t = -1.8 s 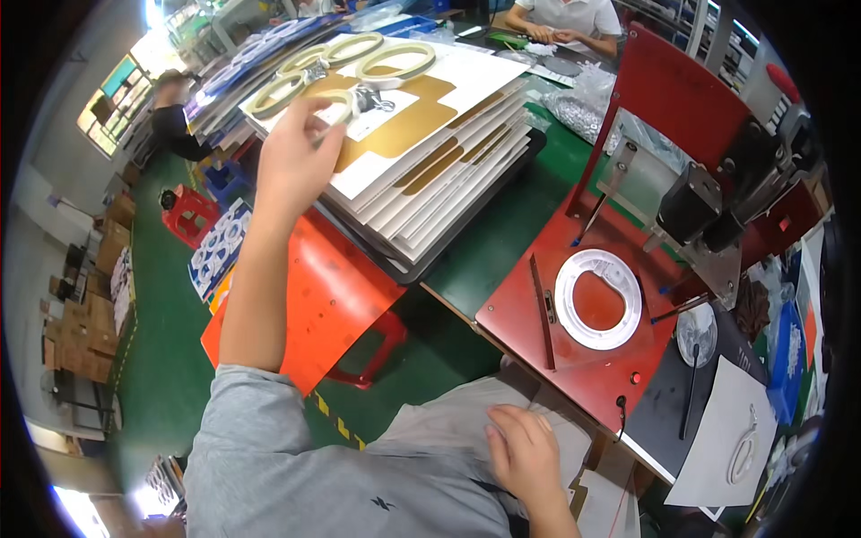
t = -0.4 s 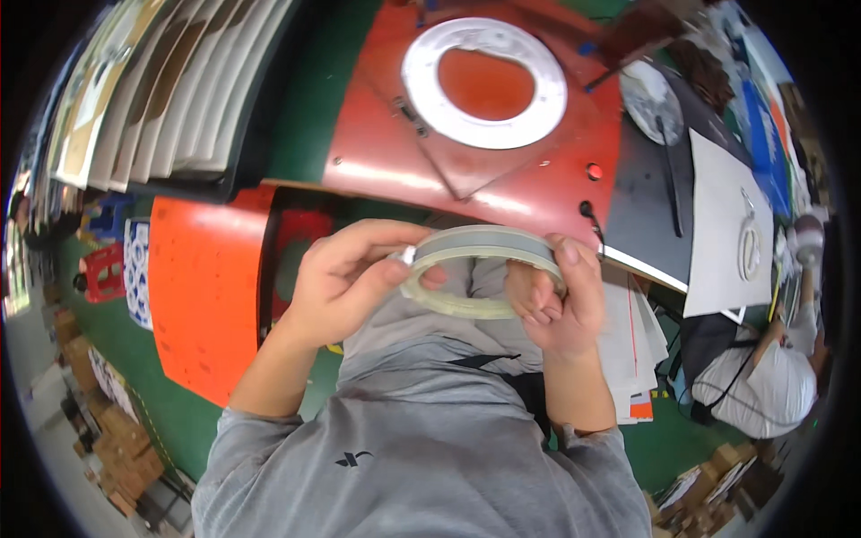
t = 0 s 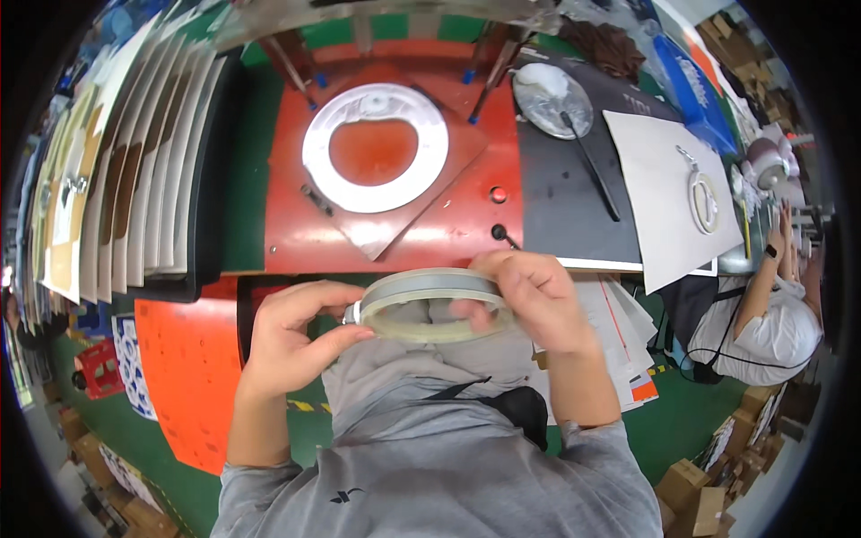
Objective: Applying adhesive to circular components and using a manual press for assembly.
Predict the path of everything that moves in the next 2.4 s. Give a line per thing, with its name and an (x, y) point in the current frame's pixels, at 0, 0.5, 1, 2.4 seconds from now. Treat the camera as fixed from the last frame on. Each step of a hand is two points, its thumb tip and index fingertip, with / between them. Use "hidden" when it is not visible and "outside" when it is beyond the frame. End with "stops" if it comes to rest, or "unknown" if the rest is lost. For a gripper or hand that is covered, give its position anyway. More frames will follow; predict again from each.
cream toothed ring with metal clasp: (433, 305) (408, 274) (387, 303) (417, 367)
black adhesive brush: (592, 167) (595, 144) (615, 142) (533, 374)
left hand: (366, 335)/(364, 296) (346, 300)/(341, 265) (319, 318)/(315, 282) (366, 376)/(379, 360)
right hand: (498, 268)/(468, 300) (606, 164)/(611, 165) (625, 144)/(619, 141) (619, 386)/(599, 347)

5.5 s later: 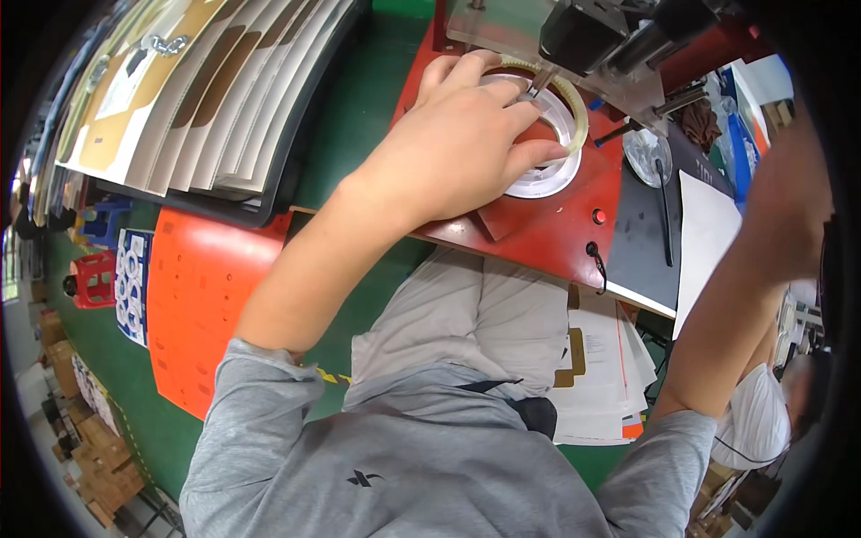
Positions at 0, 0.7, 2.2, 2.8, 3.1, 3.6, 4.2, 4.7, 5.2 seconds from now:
cream toothed ring with metal clasp: (527, 110) (545, 119) (541, 118) (539, 120) (539, 120) (543, 131) (537, 141) (536, 141) (526, 144)
left hand: (565, 155)/(553, 117) (410, 167)/(398, 128) (476, 176)/(477, 163) (464, 188)/(485, 174) (461, 207)/(485, 178) (453, 206)/(490, 174) (483, 131)/(489, 106) (483, 128)/(504, 111) (495, 119)/(514, 106)

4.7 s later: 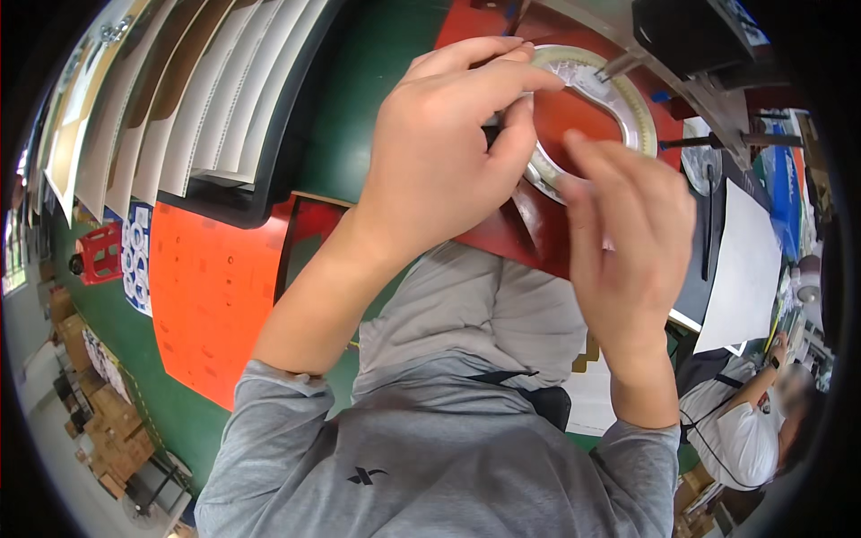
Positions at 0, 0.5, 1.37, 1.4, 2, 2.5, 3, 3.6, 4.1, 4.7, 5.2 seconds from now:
cream toothed ring with metal clasp: (587, 124) (571, 123) (604, 112) (580, 104) (681, 327) (738, 292) (756, 313) stops
white plastic ring housing: (584, 129) (584, 129) (601, 110) (577, 102) (668, 299) (737, 291) (756, 313) stops
orange sheet with white back: (215, 296) (215, 296) (215, 296) (215, 296) (215, 296) (215, 296) (199, 314) (201, 386) (441, 212) (586, 423) (596, 350)
white plastic ring housing: hidden hidden hidden hidden hidden hidden hidden hidden hidden (225, 226) (436, 153)
left hand: (521, 101)/(549, 83) (544, 94)/(571, 82) (526, 54)/(507, 34) (507, 53)/(491, 40) (580, 356)/(612, 281) (528, 309)/(539, 303) (269, 278)/(230, 259) (173, 419)/(166, 394) (73, 422)/(61, 432) (230, 248)/(212, 217) (458, 233)/(500, 156)
right hand: (582, 182)/(591, 137) (585, 113)/(622, 78) unknown

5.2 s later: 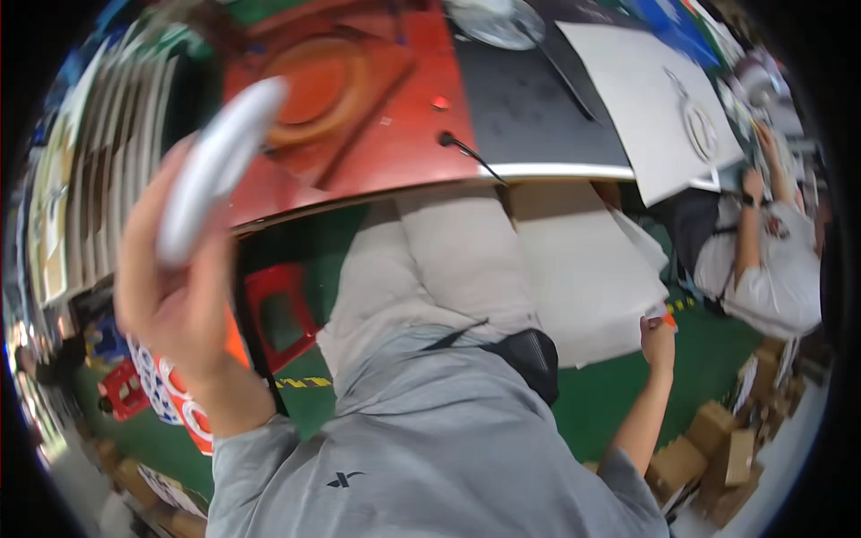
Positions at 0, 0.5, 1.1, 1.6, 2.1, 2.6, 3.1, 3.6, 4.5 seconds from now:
orange sheet with white back: (585, 276) (550, 273) stops
white plastic ring housing: (219, 168) (331, 104) (309, 80) stops
cream toothed ring with metal clasp: hidden hidden (52, 158) (52, 158) (76, 130) (105, 148) (312, 224) (388, 184) (377, 180)
left hand: (222, 201)/(193, 151) (300, 159)/(301, 118) (296, 144)/(286, 99) (46, 197)/(36, 185) (66, 153)/(60, 182) (62, 168)/(52, 153) (268, 238)/(245, 194) (334, 259)/(312, 200) (319, 228)/(316, 197)
right hand: (644, 327)/(648, 333) (508, 221)/(497, 209) (354, 121)/(334, 85) (364, 153)/(335, 96) (365, 278)/(337, 243) (362, 271)/(340, 239) (322, 234)/(328, 206) (459, 168)/(453, 155) (573, 76)/(585, 68)

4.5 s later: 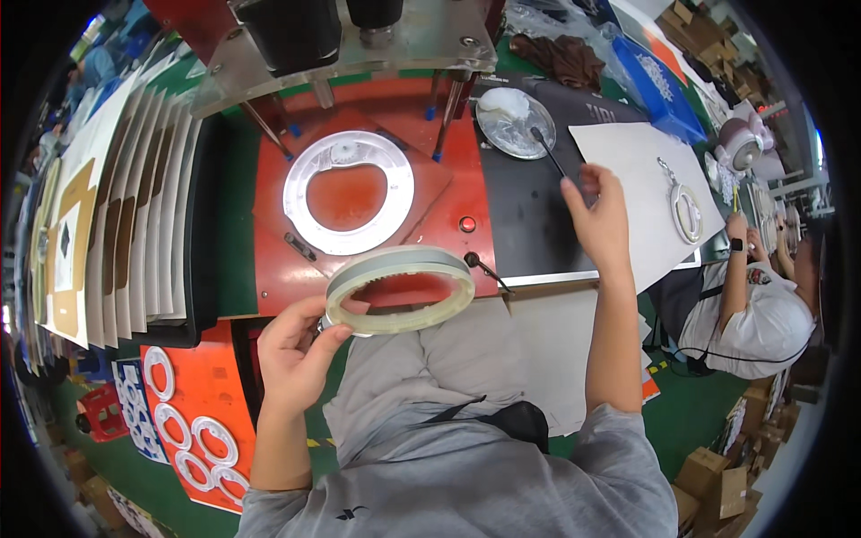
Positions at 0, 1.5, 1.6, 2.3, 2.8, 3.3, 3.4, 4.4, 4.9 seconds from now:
black adhesive brush: (558, 164) (501, 262) (469, 276) (526, 385) (545, 258) (547, 182) stops
cream toothed ring with metal clasp: (400, 291) (417, 357) (413, 364) (410, 404) (379, 367) (345, 243) (349, 226) (343, 168) (363, 161)
left hand: (345, 329)/(342, 300) (319, 336)/(326, 303) (316, 336)/(323, 308) (354, 401)/(356, 385) (282, 355)/(291, 328) (281, 267)/(257, 240) (298, 230)/(275, 219) (336, 215)/(323, 182) (386, 204)/(357, 166)
right hand: (567, 183)/(577, 173) (560, 278)/(547, 250) (541, 281)/(522, 255) (617, 388)/(592, 354) (584, 189)/(580, 178) (515, 209)/(518, 193) (378, 268)/(381, 235) unknown

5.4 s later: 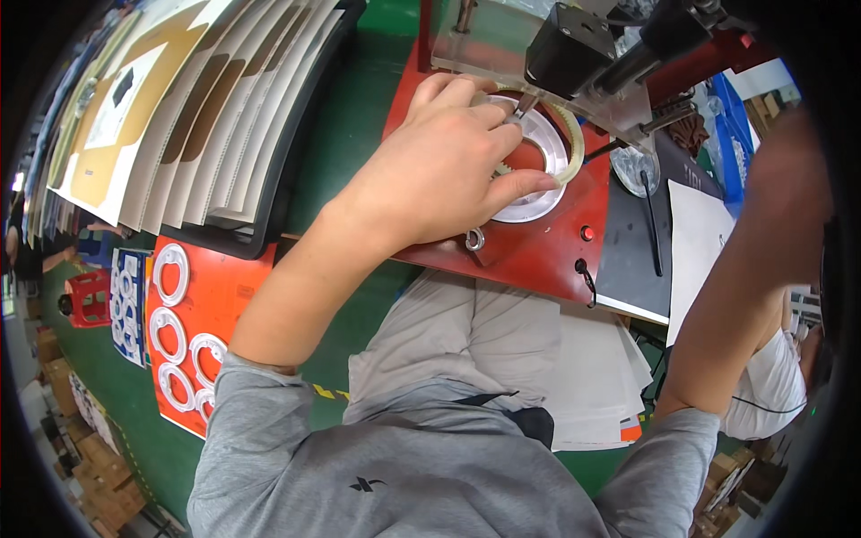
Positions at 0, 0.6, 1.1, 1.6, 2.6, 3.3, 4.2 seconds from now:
cream toothed ring with metal clasp: (525, 137) (529, 140) (529, 140) (519, 140) (513, 139) (513, 157) (511, 164)
left hand: (510, 180)/(491, 136) (390, 197)/(378, 158) (402, 192)/(394, 158) (483, 202)/(484, 189) (444, 212)/(452, 196) (437, 238)/(455, 203) (446, 154)/(455, 131)
right hand: (782, 144)/(786, 123) (591, 294)/(607, 243) (597, 253)/(605, 211) (557, 204)/(549, 185) (537, 207)/(524, 183) (514, 224)/(507, 203) (512, 227)/(496, 200)

